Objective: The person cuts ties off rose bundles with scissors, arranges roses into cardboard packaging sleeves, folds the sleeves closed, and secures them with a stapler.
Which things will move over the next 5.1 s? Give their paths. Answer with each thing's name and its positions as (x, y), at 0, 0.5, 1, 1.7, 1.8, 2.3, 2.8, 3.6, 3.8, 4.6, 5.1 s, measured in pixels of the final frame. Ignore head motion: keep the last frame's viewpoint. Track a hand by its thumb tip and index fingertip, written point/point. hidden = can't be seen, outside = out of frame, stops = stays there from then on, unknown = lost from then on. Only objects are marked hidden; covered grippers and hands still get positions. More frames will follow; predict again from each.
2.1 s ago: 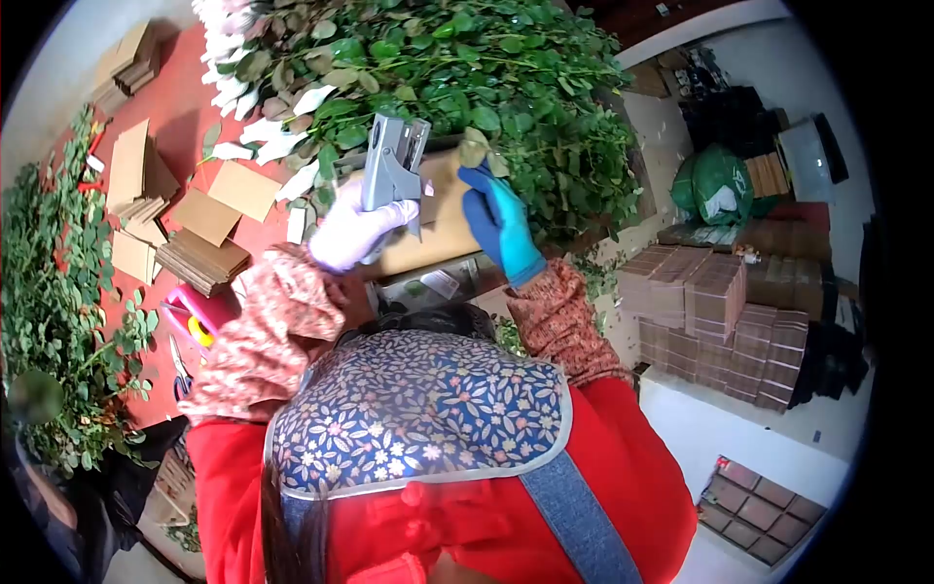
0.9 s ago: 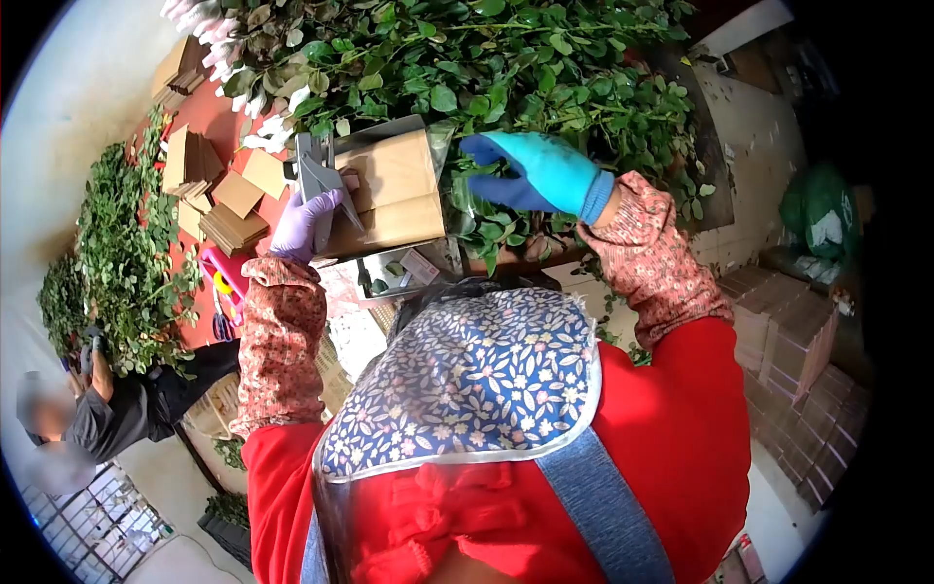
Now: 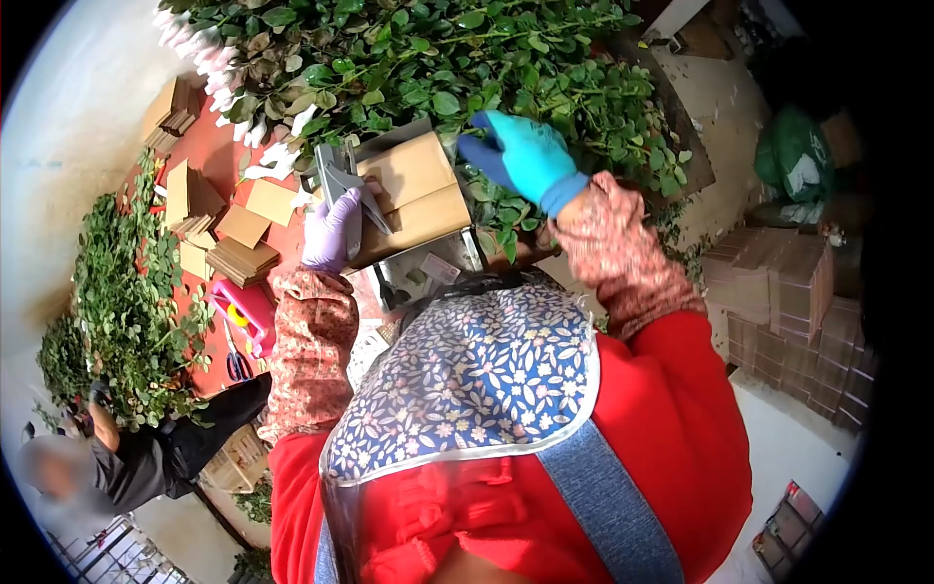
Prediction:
grey plier stapler: (343, 190) (369, 167) (527, 156) (507, 203) (503, 203) (504, 196) (492, 196) (410, 264) (339, 296) (302, 261) (304, 287)
left hand: (353, 192)/(362, 183) (389, 188)/(388, 175) (421, 232)/(398, 150) (427, 226)/(426, 181) (424, 222)/(428, 183) (421, 227)/(433, 192) (425, 227)/(435, 195) (414, 253)/(438, 227) (335, 296)/(359, 266) (318, 275)/(304, 279) (242, 327)/(253, 332)
right hand: (463, 151)/(476, 125) (382, 223)/(391, 170) (533, 189)/(508, 158) (529, 237)/(514, 196) (535, 232)/(516, 194) (533, 218)/(507, 197) (511, 221)/(522, 209) (443, 129)/(432, 118) (454, 162)/(431, 144) (472, 200)/(442, 208) (343, 304)/(328, 293)

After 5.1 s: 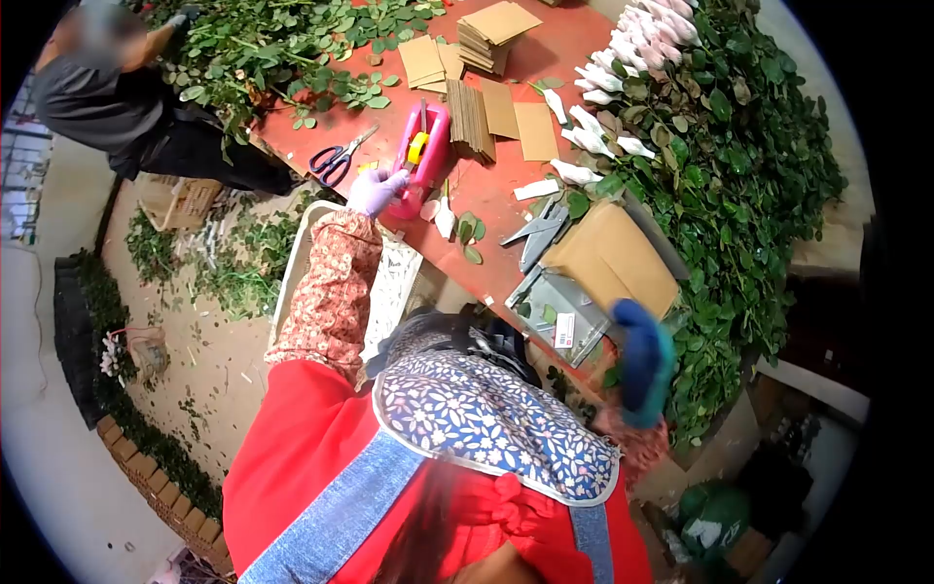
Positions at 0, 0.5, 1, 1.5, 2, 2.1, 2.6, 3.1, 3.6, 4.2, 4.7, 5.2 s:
rose bundle in brown cardboard sleeve: (642, 283) (642, 283) (642, 283) (642, 283) (642, 283) (642, 283) (642, 283) (642, 283) (642, 283) (642, 283) (642, 283) (614, 270)
strip of clear tape: hidden (345, 340) (398, 316) (692, 360) (681, 330) (678, 334) (691, 350) (668, 398) (629, 363) (627, 331) hidden hidden
left hand: (403, 174)/(399, 186) (334, 340)/(340, 343) (386, 352)/(393, 358) (679, 389)/(676, 392) (711, 372)/(708, 378) (708, 380)/(705, 383) (676, 397)/(673, 405) (682, 391)/(680, 402) (627, 374)/(629, 382) (623, 326)/(610, 327) (616, 329)/(609, 317) (520, 236)/(517, 209)
right hand: (633, 333)/(625, 311) (412, 259)/(402, 249) (421, 259)/(412, 253) (745, 279)/(734, 271) (677, 263)/(668, 253) (670, 267)/(664, 255) (713, 284)/(703, 265) (643, 404)/(641, 403) (661, 370)/(646, 351) (659, 377)/(649, 360) (643, 438)/(638, 421) (609, 353)/(611, 338)

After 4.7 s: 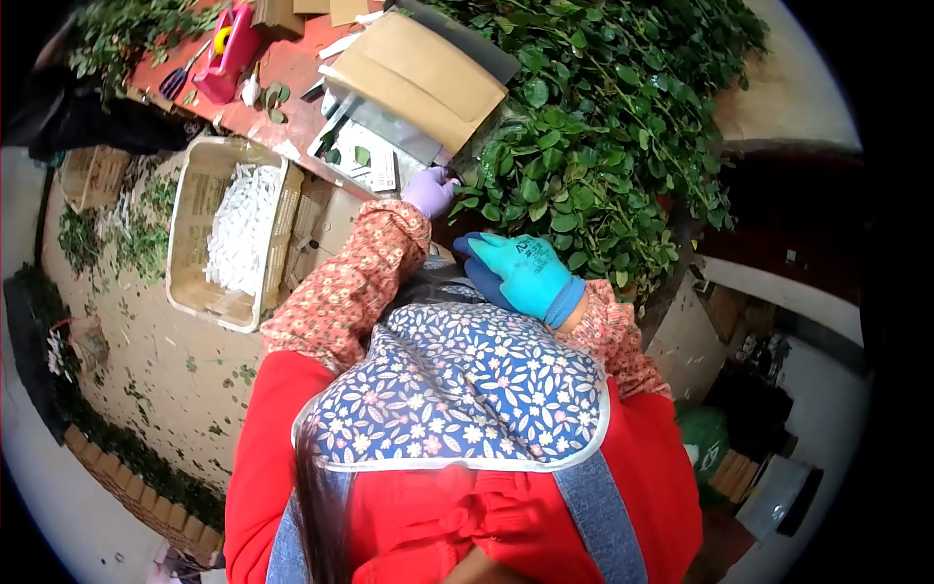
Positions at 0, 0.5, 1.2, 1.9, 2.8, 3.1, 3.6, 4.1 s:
rose bundle in brown cardboard sleeve: (458, 99) (445, 120) (560, 200) (252, 246) (255, 393) (244, 399) stops
left hand: (454, 182)/(448, 174) (301, 64)/(311, 53) (428, 44)/(434, 9) (247, 442)/(161, 411) (248, 452)/(263, 446) (233, 417)/(244, 415) (313, 427)/(315, 427) (290, 280)/(283, 260)
right hand: (475, 269)/(464, 246) (452, 213)/(450, 194) (490, 247)/(492, 226) (241, 252)/(223, 249) (220, 443)/(228, 437) (234, 417)/(225, 412) (311, 355)/(318, 344) (374, 313)/(371, 304)

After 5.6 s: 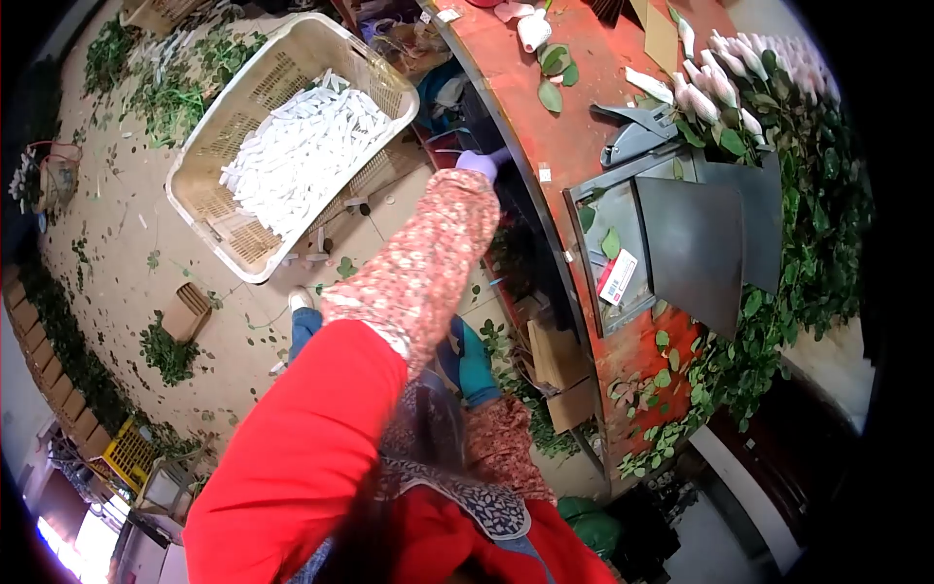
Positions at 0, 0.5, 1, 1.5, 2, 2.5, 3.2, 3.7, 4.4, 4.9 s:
black corrugated sleeve sheet: (517, 182) (378, 226) outside (746, 367) (682, 265) (709, 241) (665, 240) (700, 253) (672, 245) (678, 256)
left hand: (503, 156)/(474, 161) (223, 301)/(219, 287) (121, 536)/(136, 558) (574, 436)/(577, 395) (733, 460)/(730, 408) (712, 206)/(704, 215) (672, 198)/(663, 203) (674, 206)/(665, 209) (655, 201)/(652, 205) (775, 187)/(799, 180)
right hand: (441, 345)/(452, 316) (378, 357)/(378, 341) (381, 493)/(432, 491) (777, 354)/(793, 335) (691, 257)/(680, 236) (679, 255)/(679, 223) (689, 287)/(683, 283) (729, 314)/(723, 291) (698, 248)/(704, 222) (686, 247)/(690, 225)

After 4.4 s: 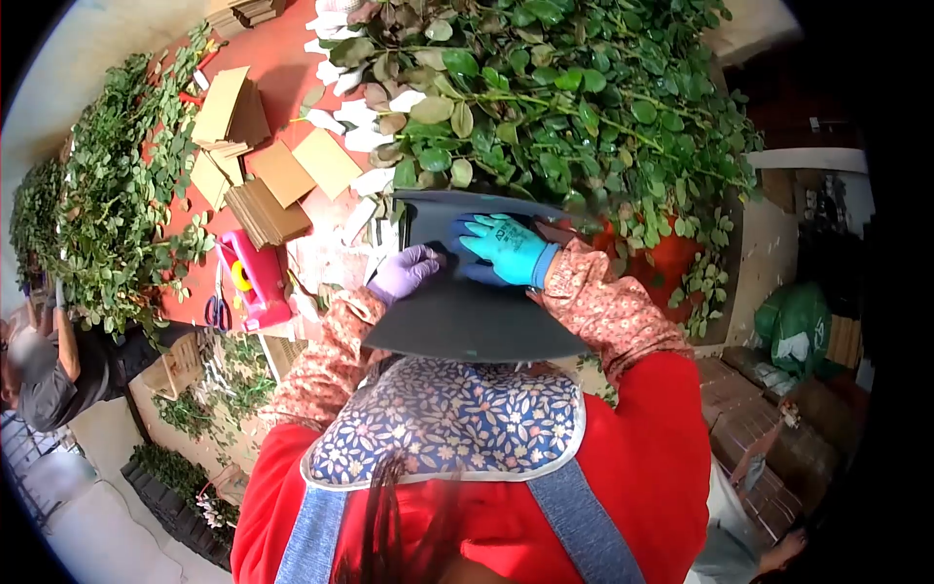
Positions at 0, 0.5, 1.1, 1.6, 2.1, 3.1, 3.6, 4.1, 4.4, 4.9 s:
black corrugated sleeve sheet: (464, 277) (468, 289) (463, 283) (468, 265) (455, 282) (469, 271) (465, 269) (487, 283) (488, 267) (485, 267)
small brown cardboard divider: (280, 172) (280, 172) (280, 172) (280, 172) (280, 172) (280, 172) (281, 165) (441, 249) (447, 244) (437, 244)
left hand: (433, 265)/(440, 260) (414, 221)/(418, 163) (412, 220)/(415, 196) (432, 186)/(413, 142) (372, 239)/(355, 210) (337, 186)/(311, 175) (334, 169)/(284, 158) (437, 277)/(439, 259) (444, 267)/(433, 255) (440, 268)/(421, 259)
right hand: (470, 268)/(457, 244) (472, 265)/(463, 243) (482, 270)/(453, 256) (468, 270)/(458, 254) (476, 266)/(450, 253) (465, 267)/(451, 252) (470, 267)/(450, 253) (491, 270)/(465, 252) (486, 267)/(463, 253) (457, 275)/(437, 243)

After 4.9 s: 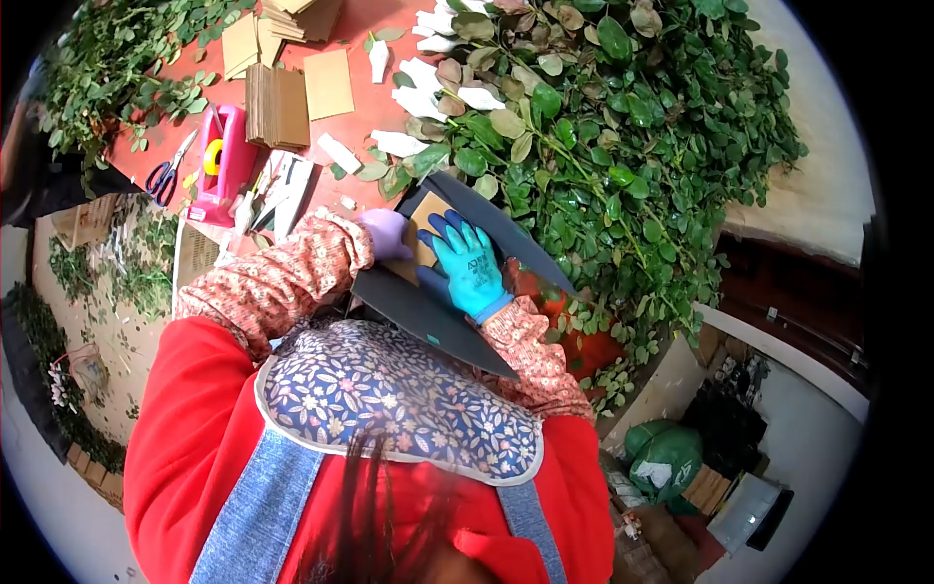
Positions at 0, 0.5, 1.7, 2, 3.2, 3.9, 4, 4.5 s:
leafy rose stem: hidden hidden (577, 227) (569, 206) (465, 307) (473, 311) stops
left hand: (410, 256)/(393, 238) (372, 231)/(369, 226) (405, 236)/(431, 224) (404, 231)/(431, 221) (390, 265)/(403, 258) stops
right hand: (426, 271)/(426, 233) (423, 266)/(424, 232) (592, 211)/(595, 202) (578, 197)/(591, 176) (490, 334)/(482, 321) (539, 323)/(540, 305) (594, 260)/(602, 236) (561, 220)/(563, 186)

